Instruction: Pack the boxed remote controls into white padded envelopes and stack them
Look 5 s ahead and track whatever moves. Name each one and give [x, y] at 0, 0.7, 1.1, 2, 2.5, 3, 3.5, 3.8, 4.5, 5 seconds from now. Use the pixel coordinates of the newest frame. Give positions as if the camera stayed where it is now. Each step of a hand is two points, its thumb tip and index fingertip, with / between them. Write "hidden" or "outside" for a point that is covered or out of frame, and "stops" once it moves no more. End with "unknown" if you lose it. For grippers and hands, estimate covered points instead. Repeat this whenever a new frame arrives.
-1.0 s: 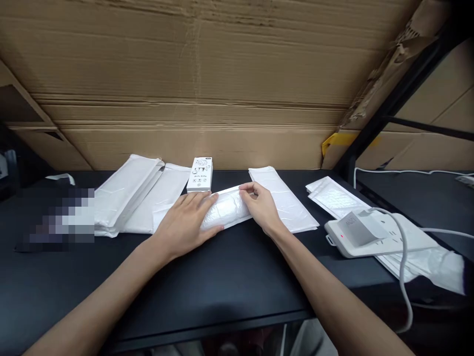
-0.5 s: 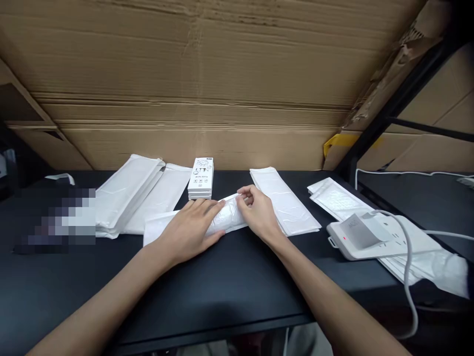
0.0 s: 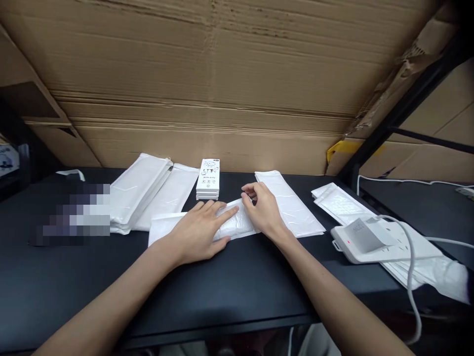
white padded envelope: [206, 223] [198, 225] [192, 226] [196, 223] [197, 222] [201, 222] [201, 223] [203, 223] [205, 222] [210, 223]
white remote control box: [209, 174] [224, 175] [264, 201] [266, 195] [258, 197] [253, 200] [245, 206] [240, 207] hidden hidden
left hand: [228, 235]/[239, 209] [226, 233]/[232, 211] [223, 229]/[226, 203] [225, 225]/[225, 203] [227, 221]/[224, 199] [228, 224]/[225, 198] [229, 226]/[226, 199] [229, 227]/[227, 199] [230, 228]/[230, 202] [236, 230]/[237, 204]
right hand: [245, 193]/[242, 190] [215, 196]/[217, 171] [251, 204]/[262, 184] [275, 192]/[289, 179] [265, 196]/[281, 178] [258, 199]/[270, 182] [253, 205]/[254, 191] [251, 210]/[246, 196] [248, 216]/[239, 203] [238, 217]/[240, 213]

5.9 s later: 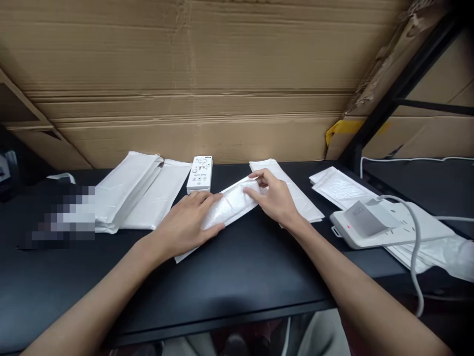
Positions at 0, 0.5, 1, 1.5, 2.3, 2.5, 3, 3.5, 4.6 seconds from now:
white padded envelope: [211, 214] [189, 178] [163, 189] [162, 188] [157, 189] stops
white padded envelope: [285, 192] [283, 192] [274, 196] [252, 207] [249, 213] [242, 219] [231, 230] [213, 238] [211, 232]
left hand: [222, 224]/[223, 196] [193, 187]/[180, 176] [179, 186]/[164, 181] [185, 183]/[177, 176] [239, 236]/[249, 218] [235, 233]/[244, 222] [237, 238]/[235, 237] [238, 242]/[239, 226] [238, 235]/[235, 200]
right hand: [249, 188]/[251, 179] [270, 173]/[274, 172] [264, 192]/[266, 183] [240, 199]/[244, 197] [266, 186]/[270, 185] [264, 187]/[270, 183] [246, 197]/[243, 189] [246, 195]/[246, 193] [245, 194]/[240, 192]

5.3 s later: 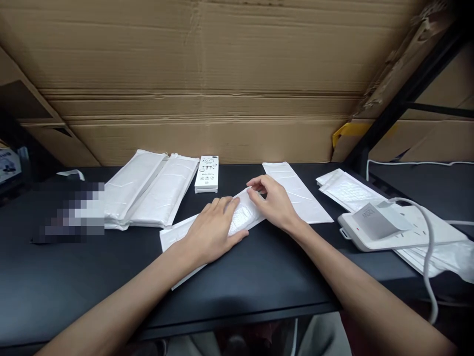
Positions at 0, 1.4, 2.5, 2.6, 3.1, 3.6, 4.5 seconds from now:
white remote control box: [207, 172] [275, 188] [272, 180] [269, 182] [266, 189] [259, 192] [254, 195]
left hand: [246, 230]/[242, 201] [237, 219]/[231, 199] [234, 219]/[230, 193] [235, 218]/[230, 193] [236, 218]/[232, 192] [238, 222]/[234, 196] [238, 221]/[235, 199]
right hand: [250, 189]/[247, 186] [273, 182]/[281, 173] [282, 178]/[297, 167] [278, 180]/[294, 167] [273, 186]/[285, 170] [269, 189]/[273, 173] [269, 185]/[266, 180]

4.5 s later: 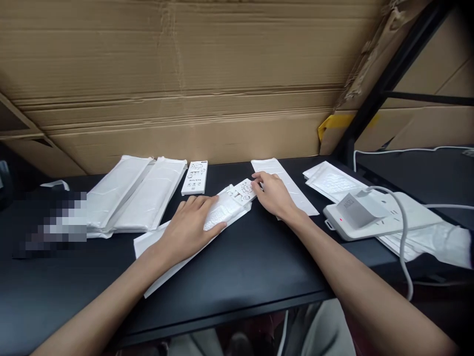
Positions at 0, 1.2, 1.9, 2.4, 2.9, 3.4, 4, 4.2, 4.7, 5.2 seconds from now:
white padded envelope: [193, 235] [194, 235] [193, 235] [193, 234] [195, 233] [194, 229] [196, 230] [194, 231] [197, 233] [213, 224]
right hand: [254, 182]/[252, 177] [239, 192]/[233, 187] [234, 197]/[228, 192] [229, 202]/[222, 195] [228, 203]/[222, 196] [226, 204]/[219, 195] [225, 206]/[215, 199] [224, 205]/[214, 200] [227, 202]/[225, 193] [267, 176]/[269, 171]

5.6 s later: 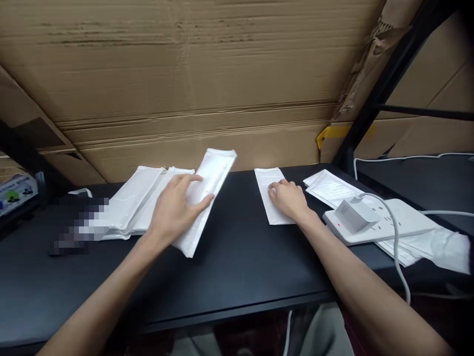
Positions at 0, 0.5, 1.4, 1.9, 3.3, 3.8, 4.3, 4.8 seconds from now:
white padded envelope: [204, 200] [164, 194] stops
white padded envelope: [277, 196] [255, 209] [226, 222] [223, 220] [225, 218] [226, 216] [223, 215] [221, 215]
left hand: [212, 194]/[202, 181] [180, 186]/[168, 179] [234, 231]/[240, 227] [235, 232]/[237, 222] [237, 232]/[234, 210] [236, 226]/[232, 205] [234, 225]/[233, 204] [231, 223]/[232, 202]
right hand: [271, 189]/[271, 189] [250, 199]/[246, 201] [256, 197]/[252, 195] [252, 199]/[250, 196] [252, 198]/[249, 193] [253, 194]/[251, 188] stops

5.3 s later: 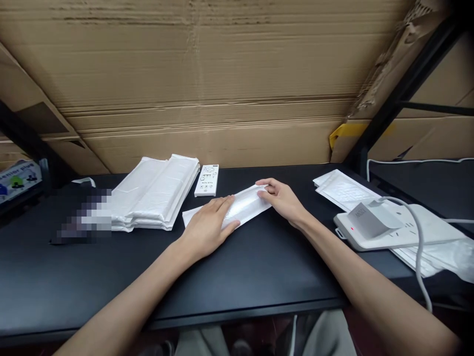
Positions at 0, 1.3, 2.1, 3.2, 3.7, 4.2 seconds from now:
white padded envelope: [228, 212] [213, 225] [211, 228] [213, 225] [205, 220] [206, 222]
white remote control box: [207, 180] [207, 180] [204, 180] [234, 174] [271, 191] [276, 193]
right hand: [259, 193]/[255, 185] [248, 201]/[244, 197] [206, 197]/[206, 179] [228, 187]/[235, 162] [264, 190]/[275, 176] [285, 186]/[291, 178]

